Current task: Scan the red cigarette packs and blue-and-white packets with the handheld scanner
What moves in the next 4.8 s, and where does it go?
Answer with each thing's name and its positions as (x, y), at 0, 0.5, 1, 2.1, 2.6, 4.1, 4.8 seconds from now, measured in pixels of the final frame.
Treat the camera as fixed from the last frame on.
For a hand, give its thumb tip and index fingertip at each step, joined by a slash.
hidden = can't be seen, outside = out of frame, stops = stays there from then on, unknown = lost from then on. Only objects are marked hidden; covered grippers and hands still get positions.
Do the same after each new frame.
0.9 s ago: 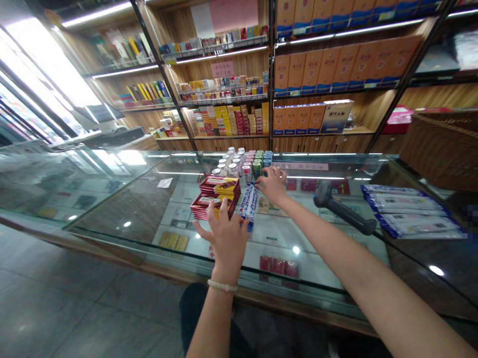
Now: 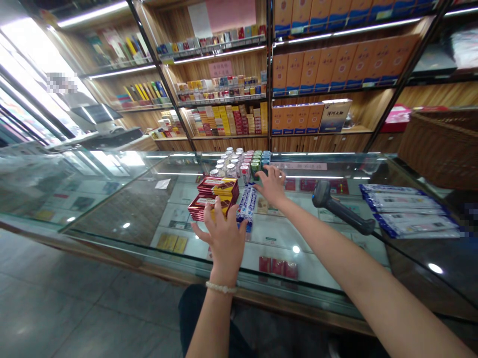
left hand: (242, 220)/(235, 208) (246, 216)/(233, 196) (260, 203)/(251, 181) (295, 192)/(292, 175) (314, 190)/(311, 174) (370, 197)/(363, 192) (366, 196)/(364, 189)
right hand: (256, 185)/(256, 176) (252, 180)/(253, 165) (266, 181)/(266, 165) (336, 191)/(334, 176) (375, 184)/(372, 169) (424, 197)/(414, 188) (424, 197)/(420, 191)

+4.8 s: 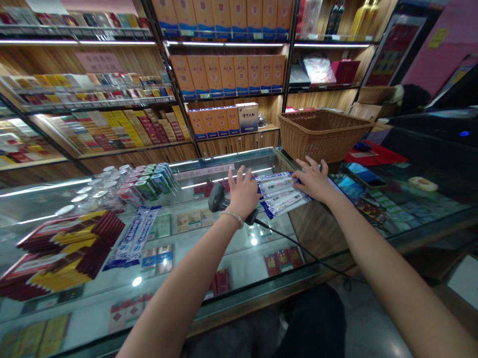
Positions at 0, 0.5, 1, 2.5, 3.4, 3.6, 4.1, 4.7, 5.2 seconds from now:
blue-and-white packet: (275, 177) (274, 177) (242, 179) (187, 201) (193, 208) (190, 201) (188, 181) (192, 188) (196, 195)
left hand: (258, 195)/(257, 188) (254, 188)/(254, 188) (213, 186)/(215, 187) (154, 183)/(158, 186) (165, 192)/(168, 193) (171, 195)/(164, 183) (177, 203)/(177, 199) (165, 200)/(169, 201) (167, 201)/(169, 203)
right hand: (295, 184)/(293, 179) (295, 178)/(293, 178) (263, 175)/(264, 176) (203, 218)/(205, 219) (171, 194)/(182, 196) (174, 181)/(186, 184) (189, 165)/(195, 170) (206, 185)/(209, 183) (211, 195)/(216, 192)

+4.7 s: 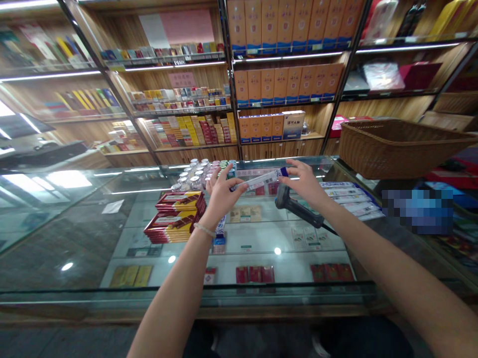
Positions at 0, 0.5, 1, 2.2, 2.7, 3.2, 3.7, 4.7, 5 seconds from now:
blue-and-white packet: (263, 179) (263, 185) (256, 189) (253, 184) (249, 180) stops
dark gray handheld barcode scanner: (296, 206) (296, 206) (296, 206) (295, 188) (283, 204) stops
left hand: (245, 185)/(245, 187) (245, 187)/(245, 189) (240, 188)/(240, 191) (236, 186)/(237, 189) (232, 184)/(234, 186) stops
right hand: (278, 178)/(278, 177) (279, 188)/(280, 186) (282, 211)/(294, 185) (293, 198)/(294, 192) (278, 221)/(279, 215) (280, 221)/(280, 216) (280, 221)/(280, 216) (280, 221)/(281, 216) (281, 221)/(278, 210)

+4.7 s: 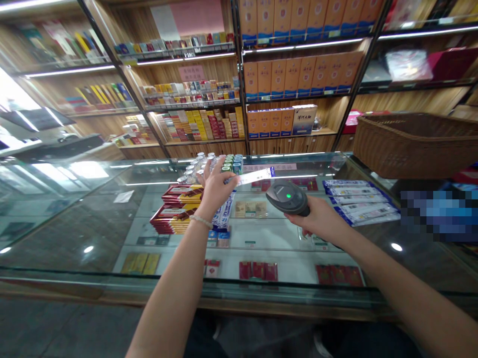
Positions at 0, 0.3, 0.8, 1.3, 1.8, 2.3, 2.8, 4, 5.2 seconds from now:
blue-and-white packet: (255, 176) (255, 176) (255, 175) (256, 173) (256, 173) (257, 174) (258, 175) (266, 183) (271, 182)
dark gray handheld barcode scanner: (291, 200) (290, 199) (289, 196) (293, 195) (302, 195) (301, 197) (314, 212) stops
left hand: (236, 179)/(238, 181) (237, 178)/(239, 181) (236, 177)/(239, 179) (237, 176)/(239, 179) (237, 177)/(240, 180) (238, 177)/(240, 180) (239, 177)/(241, 180) (250, 184)/(248, 174) (264, 189)/(259, 182)
right hand: (286, 218)/(287, 213) (286, 218)/(284, 207) (288, 212)/(288, 201) (296, 207)/(299, 198) (302, 204)/(307, 196) (302, 208)/(307, 197) (289, 190)/(295, 166) (277, 188)/(278, 179) (284, 187)/(280, 170)

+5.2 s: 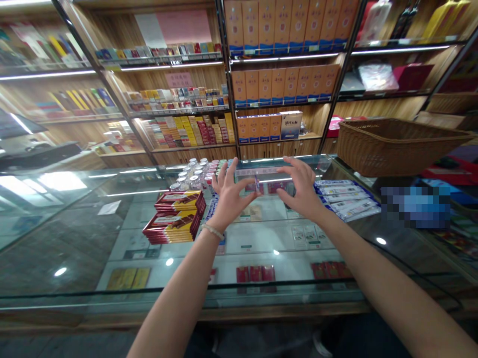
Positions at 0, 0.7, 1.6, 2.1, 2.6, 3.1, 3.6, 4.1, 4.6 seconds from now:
blue-and-white packet: (266, 185) (263, 187) (262, 183) (258, 193) (251, 213) (241, 200) (229, 207) (222, 222) (212, 216)
left hand: (259, 193)/(254, 185) (262, 192)/(256, 178) (246, 188)/(241, 180) (241, 192)/(240, 181) (236, 202)/(242, 190) (237, 210)/(229, 196) (231, 215)/(231, 219) (225, 231)/(224, 237) (220, 225)/(214, 232)
right hand: (279, 189)/(274, 173) (271, 195)/(271, 186) (281, 187)/(281, 181) (266, 188)/(267, 185) (246, 200)/(247, 198) (249, 181)/(253, 184) (247, 186)/(249, 186) (244, 187)/(247, 187) (235, 186)/(234, 188)

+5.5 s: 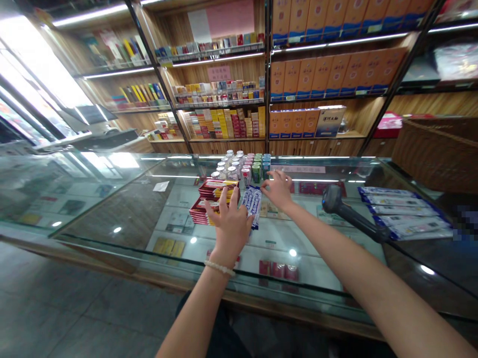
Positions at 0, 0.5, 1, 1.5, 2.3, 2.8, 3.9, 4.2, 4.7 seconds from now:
left hand: (251, 215)/(249, 216) (251, 215)/(248, 216) (255, 212)/(250, 193) (258, 211)/(254, 193) unknown
right hand: (262, 187)/(262, 189) (262, 186)/(260, 184) (260, 184)/(261, 168) (258, 184)/(258, 168) (304, 192)/(300, 174) (319, 198)/(318, 180) (344, 201)/(341, 185) (360, 200)/(355, 185) (425, 199)/(419, 186)

